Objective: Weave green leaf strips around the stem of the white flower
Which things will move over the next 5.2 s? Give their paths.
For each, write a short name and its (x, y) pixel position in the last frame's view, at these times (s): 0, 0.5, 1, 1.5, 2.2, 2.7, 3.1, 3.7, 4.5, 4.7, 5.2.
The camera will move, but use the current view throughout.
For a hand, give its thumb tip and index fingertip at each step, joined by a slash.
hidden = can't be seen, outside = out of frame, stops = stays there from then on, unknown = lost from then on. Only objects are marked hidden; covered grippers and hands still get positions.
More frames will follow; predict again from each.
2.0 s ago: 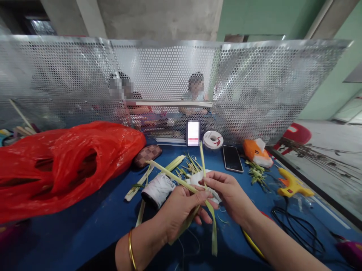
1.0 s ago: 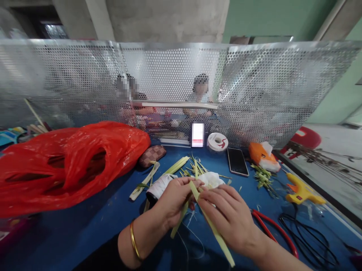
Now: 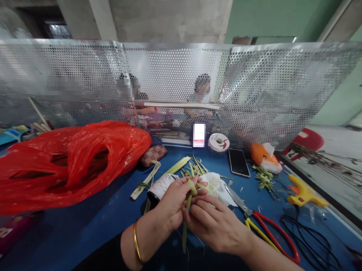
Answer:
woven green leaf strips: (192, 189) (200, 193) (198, 191) (196, 187) (204, 197) (205, 197) (204, 197) (203, 193) stops
left hand: (202, 183)/(202, 185) (212, 184)/(209, 188) (205, 182)/(207, 185) (204, 180)/(204, 184) (218, 197)/(217, 202) (216, 198)/(219, 202) (216, 196)/(216, 201) (212, 194)/(214, 195) (209, 193)/(214, 196) (208, 190)/(213, 195) (205, 189)/(212, 191)
right hand: (194, 219)/(185, 214) (213, 183)/(212, 187) (206, 182)/(208, 192) (212, 193)/(201, 193) (208, 189)/(209, 193) (210, 186)/(212, 193) (211, 181)/(214, 185) (216, 177)/(215, 177) (218, 186)/(208, 183) (221, 184)/(217, 187) (227, 187)/(225, 197)

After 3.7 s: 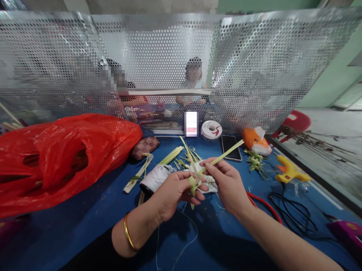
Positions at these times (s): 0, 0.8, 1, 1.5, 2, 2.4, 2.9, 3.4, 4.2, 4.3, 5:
left hand: (203, 181)/(205, 182) (200, 180)/(205, 183) (199, 178)/(204, 182) (196, 177)/(203, 178) (196, 180)/(205, 179) (195, 179)/(206, 177) (195, 177)/(204, 178) (196, 177)/(205, 178) (193, 169)/(202, 176) (196, 169)/(202, 180) (191, 168)/(198, 173)
right hand: (207, 164)/(206, 165) (208, 173)/(198, 172) (211, 171)/(207, 175) (217, 173)/(215, 183) (218, 172)/(214, 180) (219, 171)/(216, 178) (217, 171)/(216, 179) (218, 171)/(216, 181) (208, 173)/(208, 181) (205, 175)/(205, 182) (206, 176)/(204, 176)

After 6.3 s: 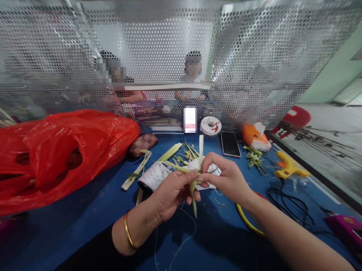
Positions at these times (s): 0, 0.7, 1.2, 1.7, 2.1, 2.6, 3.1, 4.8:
woven green leaf strips: (196, 178) (197, 179) (191, 171) (188, 163) (186, 163) (200, 180) (199, 185) (190, 172)
left hand: (200, 170)/(206, 183) (195, 168)/(208, 180) (191, 163)/(198, 173) (194, 163)/(198, 169) (192, 164)/(192, 163) (204, 185)/(205, 181) (209, 185)/(205, 194) (189, 161)/(188, 177)
right hand: (198, 176)/(207, 175) (200, 164)/(202, 171) (210, 156)/(210, 158) (184, 179)/(180, 193) (186, 194)/(198, 207) (201, 163)/(204, 172) (199, 167)/(203, 174) (205, 169)/(199, 179)

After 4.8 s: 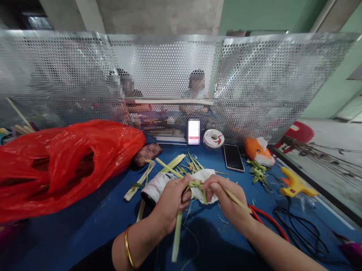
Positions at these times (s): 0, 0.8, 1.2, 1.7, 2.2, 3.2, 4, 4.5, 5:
woven green leaf strips: (195, 184) (196, 181) (203, 193) (201, 192) (201, 189) (200, 192) (198, 183) (191, 177) (198, 183)
right hand: (210, 182)/(204, 192) (213, 171)/(208, 184) (212, 174)/(202, 181) (221, 173)/(206, 182) (211, 174)/(202, 179) (213, 174)/(206, 186) (214, 168)/(212, 164) (198, 183)/(195, 191) (196, 192)/(198, 206)

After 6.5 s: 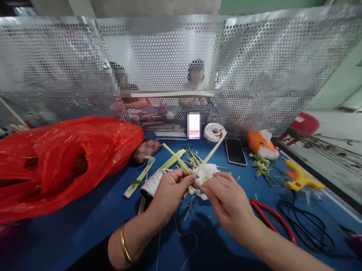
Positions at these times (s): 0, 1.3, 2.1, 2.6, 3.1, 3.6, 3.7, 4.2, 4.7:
woven green leaf strips: (196, 178) (203, 193) (208, 200) (192, 172) (192, 178) (193, 178) (194, 179) (198, 187) (200, 190)
left hand: (197, 173)/(198, 179) (207, 192)/(203, 198) (217, 207)/(213, 215) (189, 164)/(196, 175) (197, 175)/(196, 179) (193, 172)/(197, 178) (195, 175)/(198, 182) (198, 184)/(202, 187) (205, 186)/(207, 192)
right hand: (206, 187)/(204, 198) (208, 174)/(216, 186) (202, 187)/(206, 196) (208, 178)/(204, 178) (204, 191)/(205, 204) (203, 182)/(196, 180) (200, 183)/(196, 186) (206, 181)/(201, 189) (203, 183)/(198, 191)

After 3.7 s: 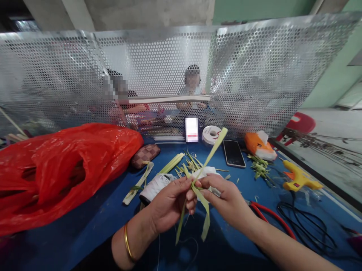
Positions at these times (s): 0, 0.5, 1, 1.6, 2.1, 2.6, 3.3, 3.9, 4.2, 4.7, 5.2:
woven green leaf strips: (193, 184) (197, 192) (199, 195) (190, 178) (189, 176) (186, 172) (210, 184) (225, 173) (209, 194) (200, 199) (183, 184)
left hand: (193, 179)/(197, 186) (197, 188)/(201, 191) (203, 191)/(206, 196) (192, 177)/(195, 178) (187, 170)/(193, 176) (168, 160)/(188, 168) (213, 202)/(213, 187) (183, 174)/(179, 162) (213, 202)/(210, 189) (206, 202)/(207, 210) (189, 176)/(190, 178)
right hand: (199, 187)/(195, 190) (205, 186)/(200, 193) (202, 187)/(197, 196) (195, 189)/(200, 199) (199, 197)/(206, 206) (213, 173)/(213, 180) (210, 173)/(213, 180) (231, 164)/(230, 169) (209, 182)/(211, 191) (201, 195)/(202, 200) (193, 220)/(187, 219)

